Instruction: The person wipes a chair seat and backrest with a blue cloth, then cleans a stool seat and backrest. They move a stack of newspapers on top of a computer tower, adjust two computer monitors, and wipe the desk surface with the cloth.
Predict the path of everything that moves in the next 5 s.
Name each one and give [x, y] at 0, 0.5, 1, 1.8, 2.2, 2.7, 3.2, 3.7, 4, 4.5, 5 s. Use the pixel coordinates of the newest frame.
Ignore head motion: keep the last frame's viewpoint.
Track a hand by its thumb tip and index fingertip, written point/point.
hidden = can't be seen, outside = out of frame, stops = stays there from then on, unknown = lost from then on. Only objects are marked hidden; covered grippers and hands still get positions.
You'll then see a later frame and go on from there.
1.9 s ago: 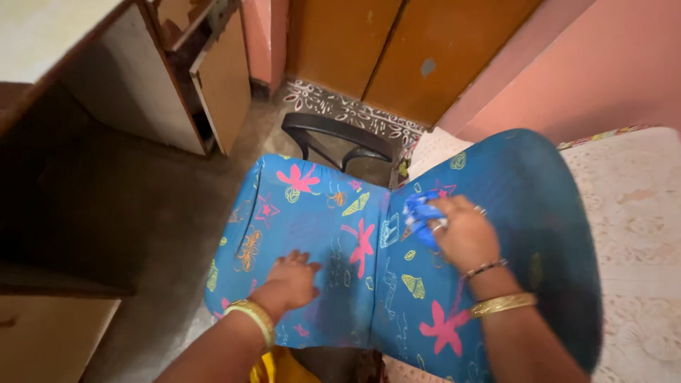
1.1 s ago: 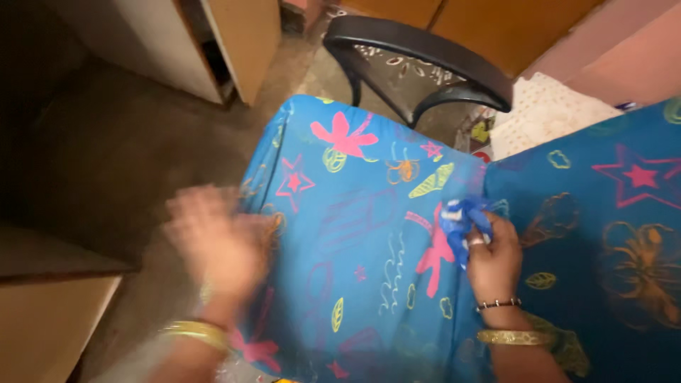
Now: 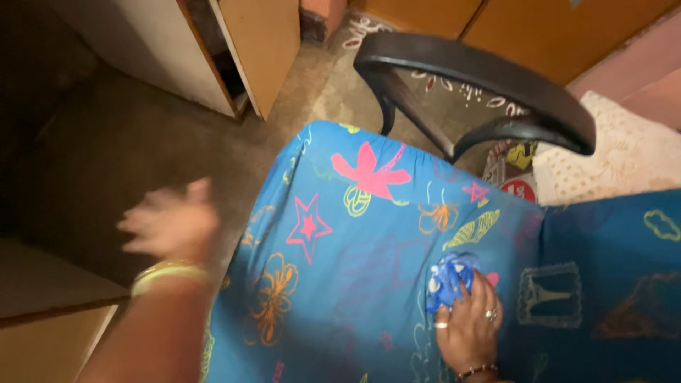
blue cloth: [450, 281] [439, 295] [463, 264] [489, 168] [381, 131] [417, 188] [352, 212] [341, 216] [383, 223] [388, 223] [344, 202]
left hand: [200, 177]/[147, 188] [413, 222]/[407, 178] [371, 178]/[364, 99] [348, 196]/[346, 120] [345, 192]/[335, 122] [423, 182]/[406, 164] [348, 194]/[342, 195] [343, 203]/[333, 197] [446, 224]/[427, 211] [450, 219]/[437, 210] [407, 203]/[392, 193]
right hand: [442, 308]/[458, 278] [429, 323]/[444, 300] [468, 276]/[475, 258] [495, 183]/[500, 170] [370, 158]/[371, 130] [454, 173]/[467, 149] [443, 216]/[439, 209] [449, 222]/[439, 211] [448, 218]/[440, 206] [474, 196]/[475, 193] [463, 188]/[459, 185]

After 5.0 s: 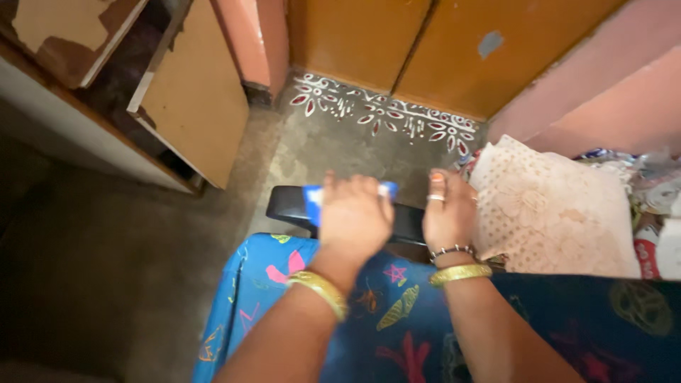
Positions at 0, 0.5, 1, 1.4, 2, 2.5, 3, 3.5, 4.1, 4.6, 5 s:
blue cloth: [317, 200] [405, 283] [602, 221] [580, 198] [593, 214] [600, 224] [593, 235] [596, 250] [574, 168] [511, 187] [430, 167]
blue patterned office chair: [404, 335] [404, 335] [404, 335] [404, 335] [404, 335] [404, 335] [404, 335] [404, 335] [375, 250] [322, 270] [267, 275]
left hand: [380, 196]/[366, 188] [403, 276]/[406, 248] [446, 210]/[416, 202] [391, 188]/[392, 188] [446, 217]/[446, 214] [465, 202]/[440, 202] [442, 187]/[410, 174] [344, 159]/[318, 156] [447, 266]/[427, 253] [464, 272]/[427, 221] [385, 311]/[357, 208]
right hand: [436, 177]/[434, 175] [398, 236]/[393, 231] [561, 233]/[599, 187] [553, 210]/[590, 169] [560, 217]/[595, 182] [574, 239]/[600, 198] [560, 275]/[568, 231] [565, 271]/[581, 229] [543, 184]/[567, 143] [476, 203]/[507, 166] [398, 188]/[437, 139]

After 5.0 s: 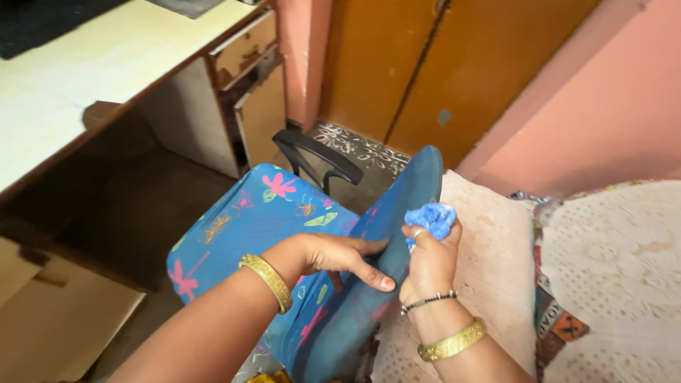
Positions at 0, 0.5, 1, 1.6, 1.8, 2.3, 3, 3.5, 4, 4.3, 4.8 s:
blue cloth: [430, 220] [392, 153] [429, 138] [442, 132] [440, 137] [436, 153] [364, 111] [360, 89] [317, 75] [292, 68] [270, 69]
blue patterned office chair: [319, 266] [293, 230] [310, 225] [317, 225] [317, 226] [311, 228] [265, 225] [254, 222] [232, 223] [217, 230] [201, 238]
left hand: [390, 286]/[381, 244] [355, 252]/[363, 179] [385, 269]/[391, 186] [405, 266]/[403, 182] [407, 267]/[403, 190] [403, 281]/[405, 218] [311, 234]/[319, 198] [279, 232]/[289, 197] [286, 238]/[280, 192] [274, 236]/[266, 187] [257, 219]/[233, 213]
right hand: [409, 229]/[436, 205] [375, 164]/[403, 129] [412, 153]/[433, 119] [425, 148]/[446, 114] [425, 154]/[442, 119] [425, 167]/[437, 131] [358, 125]/[356, 98] [347, 104]/[360, 82] [314, 97]/[314, 72] [293, 92]/[288, 66] [273, 91]/[265, 68]

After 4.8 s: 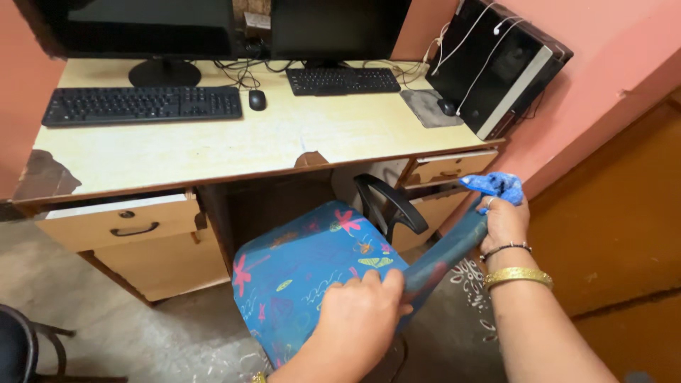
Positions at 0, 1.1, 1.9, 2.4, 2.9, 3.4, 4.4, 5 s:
blue cloth: [495, 187] [464, 195] [434, 210] [418, 195] [415, 186] [418, 177] [399, 239] [364, 210]
blue patterned office chair: [346, 277] [337, 268] [314, 257] [306, 244] [306, 248] [308, 245] [373, 237] [376, 212]
left hand: [408, 308]/[394, 287] [354, 289]/[333, 276] [320, 285]/[305, 271] [304, 258]/[282, 247] [301, 248]/[282, 237] [305, 238]/[286, 226] [377, 246]/[376, 227] [287, 220]/[281, 186]
right hand: [482, 204]/[491, 184] [455, 207]/[469, 189] [425, 220]/[446, 201] [410, 204]/[430, 186] [409, 194]/[429, 176] [411, 186]/[431, 171] [410, 250]/[408, 223] [379, 219]/[373, 193]

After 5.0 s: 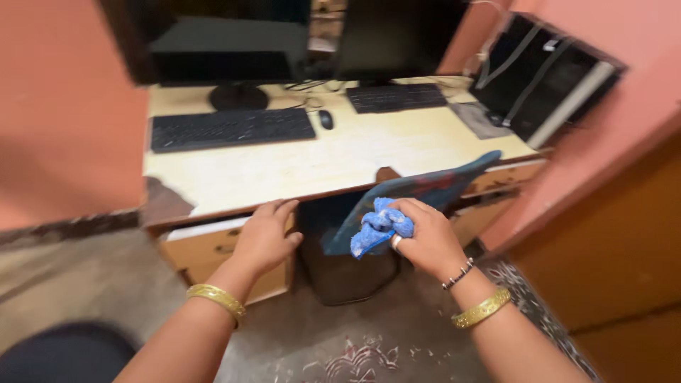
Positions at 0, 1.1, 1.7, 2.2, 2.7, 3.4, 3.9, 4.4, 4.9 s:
blue cloth: [380, 227] outside outside outside outside outside outside outside outside
left hand: [298, 237]/[291, 201] outside outside outside outside outside outside outside [267, 304]/[226, 280]
right hand: [396, 237]/[389, 209] [245, 368]/[210, 320] [215, 303]/[228, 265] [176, 316]/[179, 275] [173, 307]/[173, 270] outside outside [246, 381]/[240, 370] [273, 377]/[266, 362]

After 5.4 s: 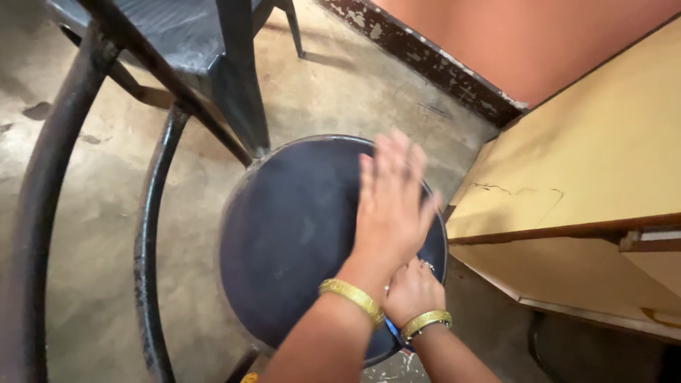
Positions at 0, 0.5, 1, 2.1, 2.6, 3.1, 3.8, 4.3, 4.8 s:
blue cloth: [394, 332] [384, 331] [385, 283] [380, 185] [351, 282] [366, 176] [346, 291] [363, 193] [362, 270]
left hand: [429, 206]/[407, 154] [431, 251]/[423, 204] [326, 309]/[307, 284] [352, 218]/[387, 228] [364, 198]/[343, 181] [365, 169]/[345, 150] [349, 138]/[327, 123] [364, 179]/[343, 159] [353, 172]/[336, 164]
right hand: [388, 276]/[396, 262] [373, 276]/[379, 254] [387, 257]/[390, 239] [384, 174]/[391, 182] [370, 273]/[359, 263] [367, 194]/[375, 169] [356, 297]/[349, 290] [346, 219]/[349, 203] [370, 284]/[362, 266]

